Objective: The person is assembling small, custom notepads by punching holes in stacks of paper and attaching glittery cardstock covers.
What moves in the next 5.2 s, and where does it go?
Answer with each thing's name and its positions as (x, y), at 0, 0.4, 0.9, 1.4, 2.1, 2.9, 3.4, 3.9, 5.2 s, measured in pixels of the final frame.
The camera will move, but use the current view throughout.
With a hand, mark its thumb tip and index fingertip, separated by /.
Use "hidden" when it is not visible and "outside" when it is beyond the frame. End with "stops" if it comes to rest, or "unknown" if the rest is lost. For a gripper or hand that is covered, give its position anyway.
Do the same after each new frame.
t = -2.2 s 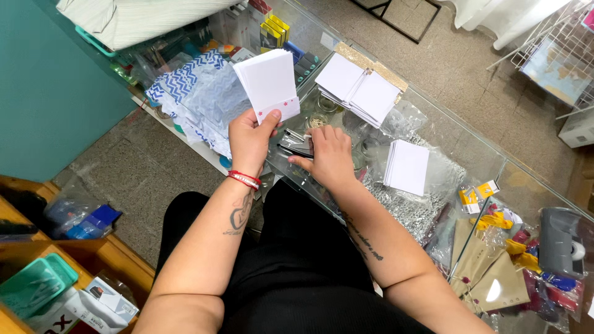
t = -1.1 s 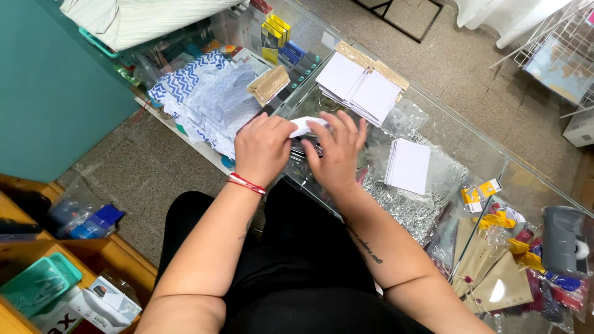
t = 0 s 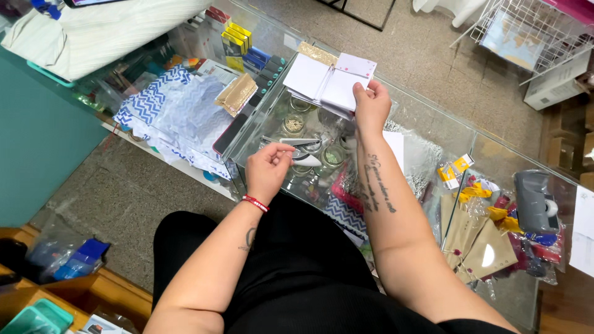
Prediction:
left hand: (288, 153)/(294, 148) (289, 161)/(295, 157) (292, 158)/(298, 155) (305, 157)/(310, 153) stops
right hand: (356, 83)/(364, 82) (351, 89)/(368, 86) (388, 123)/(384, 116) (381, 150)/(383, 134) (381, 150)/(386, 135) (380, 148)/(384, 135) (382, 151)/(384, 131) (381, 150)/(385, 133) (383, 141)/(384, 137)

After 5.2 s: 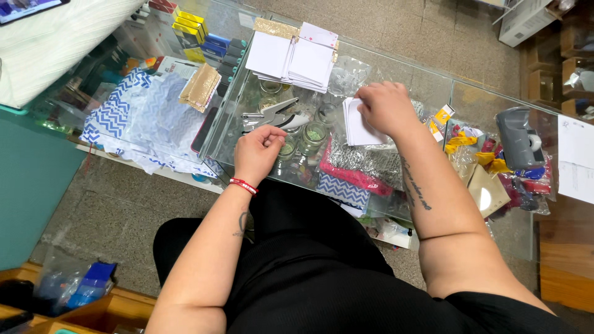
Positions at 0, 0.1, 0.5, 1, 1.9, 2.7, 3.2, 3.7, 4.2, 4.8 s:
small white paper stack: (364, 121) (367, 122) (317, 135) (271, 128) (258, 135) (257, 131) (255, 135) stops
left hand: (280, 141)/(285, 136) (280, 141)/(285, 137) (299, 154)/(300, 134) (263, 139)/(263, 130) (256, 136)/(243, 116) (206, 126)/(212, 104) (204, 106)/(192, 85) (201, 108)/(191, 88) (202, 110)/(185, 89) (197, 103)/(181, 85)
right hand: (359, 108)/(360, 103) (361, 101)/(364, 104) (318, 112)/(318, 114) (284, 128)/(277, 116) (265, 133)/(258, 129) (272, 128)/(263, 122) (269, 131)/(259, 122) stops

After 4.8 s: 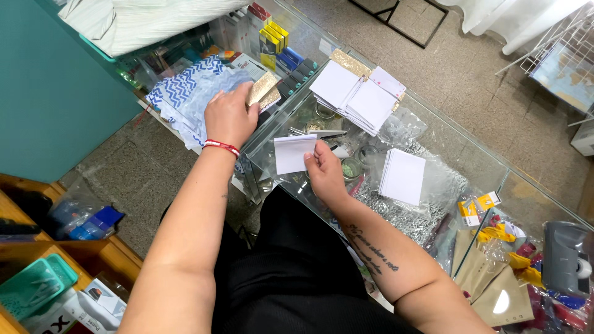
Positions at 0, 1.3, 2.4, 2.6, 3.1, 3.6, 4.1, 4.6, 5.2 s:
black and silver stapler: (322, 135) (322, 135) (322, 135) (322, 135) (295, 150) (297, 155) (305, 154) (315, 157) (287, 164)
small white paper stack: (295, 154) (295, 166) (292, 128) (271, 113) (250, 102) (272, 106) (285, 109) (299, 110) (274, 101)
gold glitter cardstock cover: (263, 88) (291, 141) (297, 154) (287, 138) (275, 126) (293, 129) (308, 132) (319, 135) (279, 129)
left hand: (256, 106)/(249, 86) (289, 148)/(290, 141) (292, 153)/(289, 142) (277, 142)/(272, 126) (260, 130)/(255, 115) (277, 134)/(272, 119) (290, 136)/(286, 120) (306, 146)/(299, 140) (272, 136)/(267, 134)
right hand: (308, 153)/(300, 143) (306, 158)/(298, 142) (316, 144)/(319, 123) (291, 153)/(310, 124) (290, 161)/(302, 140) (297, 162)/(301, 143) (303, 156)/(307, 158) (315, 161)/(317, 163) (287, 173)/(305, 152)

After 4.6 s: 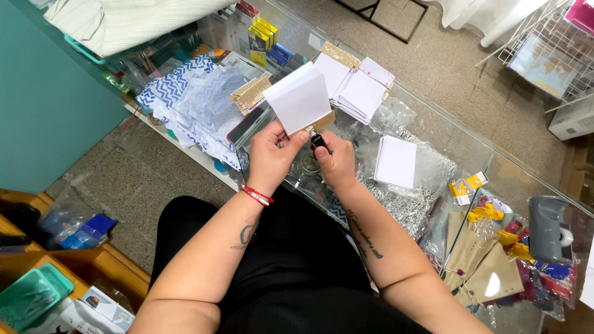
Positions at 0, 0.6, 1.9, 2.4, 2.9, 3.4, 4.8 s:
black and silver stapler: (318, 141) (292, 149) (310, 130) stops
small white paper stack: (299, 99) (272, 93) (372, 86) (364, 92) stops
gold glitter cardstock cover: (319, 122) (278, 121) (389, 62) (379, 74) stops
small white paper stack: hidden hidden hidden hidden hidden (397, 161) (331, 162)
left hand: (307, 133)/(300, 128) (272, 128)/(267, 126) (312, 167)/(319, 162) (313, 171)/(320, 169) (316, 160)/(324, 155) (315, 163)/(324, 157) (329, 164)/(327, 161)
right hand: (315, 149)/(316, 152) (288, 163)/(304, 142) (382, 92)/(384, 88) (380, 96)/(400, 86) (394, 164)/(397, 143) (392, 164)/(399, 141) (387, 157)/(387, 134)

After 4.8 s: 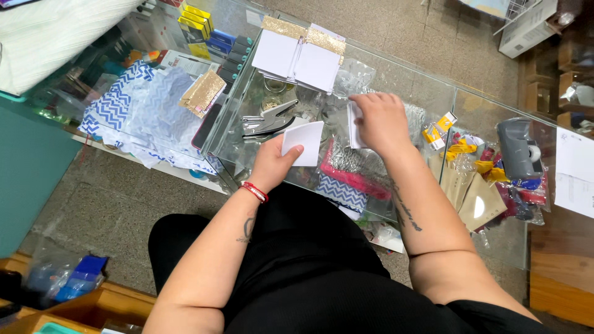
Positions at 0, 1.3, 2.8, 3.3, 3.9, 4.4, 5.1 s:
small white paper stack: (303, 144) (302, 145) (303, 146) (289, 148) (260, 134) stops
left hand: (301, 147)/(299, 145) (304, 147)/(298, 147) (303, 148)/(299, 147) (293, 152)/(282, 138) (259, 142)/(254, 131) (249, 144)/(246, 128) (205, 111)/(195, 83)
right hand: (357, 123)/(351, 101) (366, 109)/(367, 105) (362, 115)/(365, 108) (288, 144)/(282, 137) (266, 140)/(261, 135) (264, 142)/(260, 130) (265, 137)/(260, 127)

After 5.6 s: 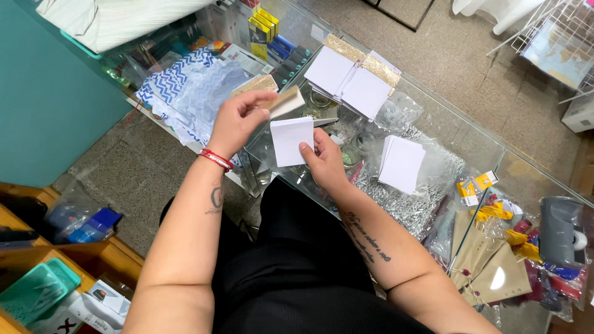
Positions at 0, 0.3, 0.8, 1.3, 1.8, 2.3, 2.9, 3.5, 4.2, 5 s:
black and silver stapler: (322, 124) (322, 124) (322, 124) (322, 124) (322, 124) (322, 124) (291, 136) (308, 132) (320, 138) (301, 141)
small white paper stack: (292, 141) (294, 149) (295, 157) (296, 155) (299, 128) (279, 104) (262, 94) (279, 93) (281, 100) (243, 94)
gold glitter cardstock cover: (282, 102) (289, 124) (291, 136) (283, 133) (274, 126) (257, 124) (267, 123) (299, 115) (302, 124) (272, 91)
left hand: (268, 114)/(275, 95) (278, 137)/(286, 115) (284, 139)/(284, 129) (280, 136)/(285, 128) (274, 125)/(272, 115) (257, 118)/(253, 108) (258, 120)/(250, 110) (290, 121)/(281, 109) (279, 104)/(275, 103) (245, 108)/(237, 96)
right hand: (301, 143)/(298, 133) (302, 142)/(299, 133) (301, 143)/(297, 135) (298, 145)/(302, 128) (309, 138)/(317, 119) (321, 141)/(324, 109) (291, 149)/(307, 122) (299, 145)/(308, 127) (302, 144)/(308, 147) (289, 159)/(308, 135)

